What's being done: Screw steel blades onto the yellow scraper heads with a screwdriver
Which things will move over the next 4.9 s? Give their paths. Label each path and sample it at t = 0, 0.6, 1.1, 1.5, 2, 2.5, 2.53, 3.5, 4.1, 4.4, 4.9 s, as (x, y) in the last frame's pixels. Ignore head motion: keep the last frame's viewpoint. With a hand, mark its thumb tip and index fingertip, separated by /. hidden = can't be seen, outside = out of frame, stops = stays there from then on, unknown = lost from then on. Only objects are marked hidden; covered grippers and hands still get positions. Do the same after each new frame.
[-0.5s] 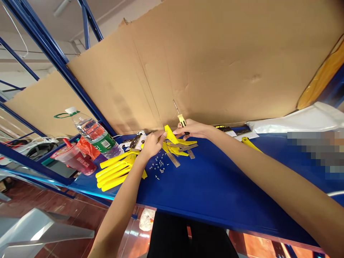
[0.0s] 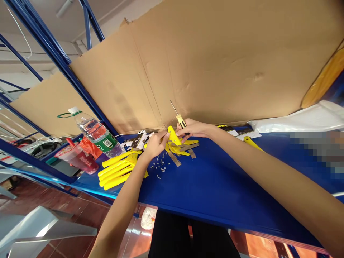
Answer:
yellow and black screwdriver: (180, 120) (172, 150) (175, 169) (174, 166) (174, 165) (174, 166) (174, 166) (178, 152) (183, 141) (190, 136) (188, 136)
yellow scraper: (163, 140) (144, 147) (143, 154) (143, 155) (143, 155) (143, 155) (143, 155) (138, 153) (155, 142) (163, 139) (119, 149)
left hand: (170, 133)/(167, 142) (154, 145)/(158, 145) (151, 154)/(159, 153) (151, 154)/(159, 152) (152, 155)/(159, 154) (152, 154)/(161, 147) (152, 154)/(161, 147) (148, 151)/(157, 145) (168, 138)/(165, 146) (180, 132)/(176, 135) (132, 140)/(125, 148)
right hand: (173, 140)/(181, 130) (170, 144)/(165, 148) (167, 157)/(170, 163) (168, 156)/(172, 162) (169, 156)/(173, 161) (168, 157)/(172, 162) (168, 157)/(172, 162) (176, 154)/(180, 152) (175, 145)/(178, 146) (181, 137)/(184, 139) (181, 139)/(184, 144)

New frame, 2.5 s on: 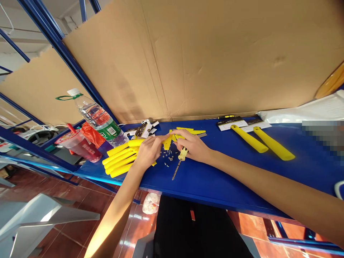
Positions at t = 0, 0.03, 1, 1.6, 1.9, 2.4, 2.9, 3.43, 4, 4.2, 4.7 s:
yellow and black screwdriver: (183, 154) (183, 154) (185, 142) (192, 130) (199, 124) (197, 125) (204, 120) (228, 119) (227, 116) (224, 119) (214, 129)
yellow scraper: (152, 143) (151, 143) (146, 141) (165, 130) (172, 127) (125, 137) (127, 144) (124, 148) stops
yellow scraper: (248, 138) (248, 138) (248, 138) (248, 138) (248, 138) (248, 138) (248, 138) (236, 129) (216, 123) (213, 127) (207, 125)
black and white card sleeve: (232, 124) (232, 124) (232, 124) (232, 124) (232, 124) (232, 124) (232, 124) (220, 126) (210, 115) (207, 117) (203, 118)
left hand: (160, 142)/(169, 136) (159, 142)/(169, 135) (155, 140)/(165, 133) (177, 126)/(173, 134) (190, 120)/(184, 124) (138, 127)/(130, 136) (135, 139)/(133, 142) (161, 128)/(161, 129) (197, 110)/(197, 108) (199, 116)/(196, 112) (192, 128)/(195, 113)
right hand: (177, 145)/(181, 150) (176, 145)/(181, 150) (183, 143)/(186, 141) (185, 133)/(186, 135) (191, 125)/(191, 128) (190, 127)/(192, 133) (202, 120)/(204, 126) (231, 133)/(231, 127) (206, 120)/(220, 123) (204, 122)/(219, 125) (197, 138)/(209, 134)

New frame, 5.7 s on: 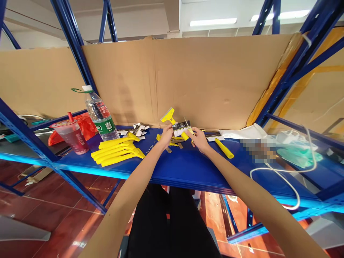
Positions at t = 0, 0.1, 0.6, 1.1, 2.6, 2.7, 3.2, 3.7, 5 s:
yellow and black screwdriver: (190, 130) (191, 130) (194, 130) (198, 127) (182, 123) (180, 123) (172, 130) (172, 129) (172, 132)
yellow scraper: (175, 125) (174, 125) (170, 125) (163, 124) (152, 142) (150, 147) (150, 154) stops
left hand: (179, 127)/(178, 126) (177, 125)/(176, 126) (172, 120)/(173, 124) (163, 117)/(166, 122) (158, 137)/(154, 132) (156, 142)/(151, 137) (155, 147)/(151, 142) (156, 148)/(151, 140) (156, 150)/(155, 144)
right hand: (184, 131)/(187, 133) (184, 130)/(188, 133) (186, 130)/(190, 133) (190, 127)/(194, 129) (179, 122)/(186, 123) (179, 121)/(187, 121) (168, 125)/(176, 122) (170, 124)/(176, 123) (169, 129)/(175, 127)

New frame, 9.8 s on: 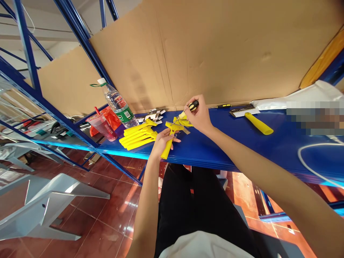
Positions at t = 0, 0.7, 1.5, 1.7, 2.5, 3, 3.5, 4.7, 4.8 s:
right hand: (182, 106)/(188, 102) (178, 109)/(185, 103) (179, 109)/(185, 100) (180, 108)/(187, 98) stops

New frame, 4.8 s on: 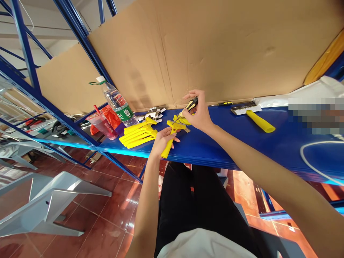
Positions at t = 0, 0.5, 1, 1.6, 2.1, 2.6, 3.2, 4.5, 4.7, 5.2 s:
yellow and black screwdriver: (187, 110) (186, 111) (185, 110) (186, 111) (185, 111) (184, 110) (190, 99) (198, 102) (196, 101) (200, 105)
yellow scraper: (170, 138) (170, 139) (170, 138) (169, 138) (169, 138) (169, 139) (170, 136) (179, 118) stops
left hand: (177, 134)/(177, 128) (177, 134)/(176, 128) (177, 133)/(170, 124) (176, 134)/(170, 125) (175, 134)/(170, 127) (176, 135)/(171, 127) (176, 130)/(172, 124) (184, 113)/(185, 109) (185, 113)/(184, 111) (188, 120)/(184, 113)
right hand: (178, 109)/(186, 93) (180, 107)/(187, 96) (179, 107)/(185, 99) (180, 108)/(186, 99) (178, 108)/(185, 100) (178, 108)/(184, 99) (193, 93)/(201, 97) (195, 106)/(196, 101) (195, 108)/(196, 103) (194, 112)/(197, 106)

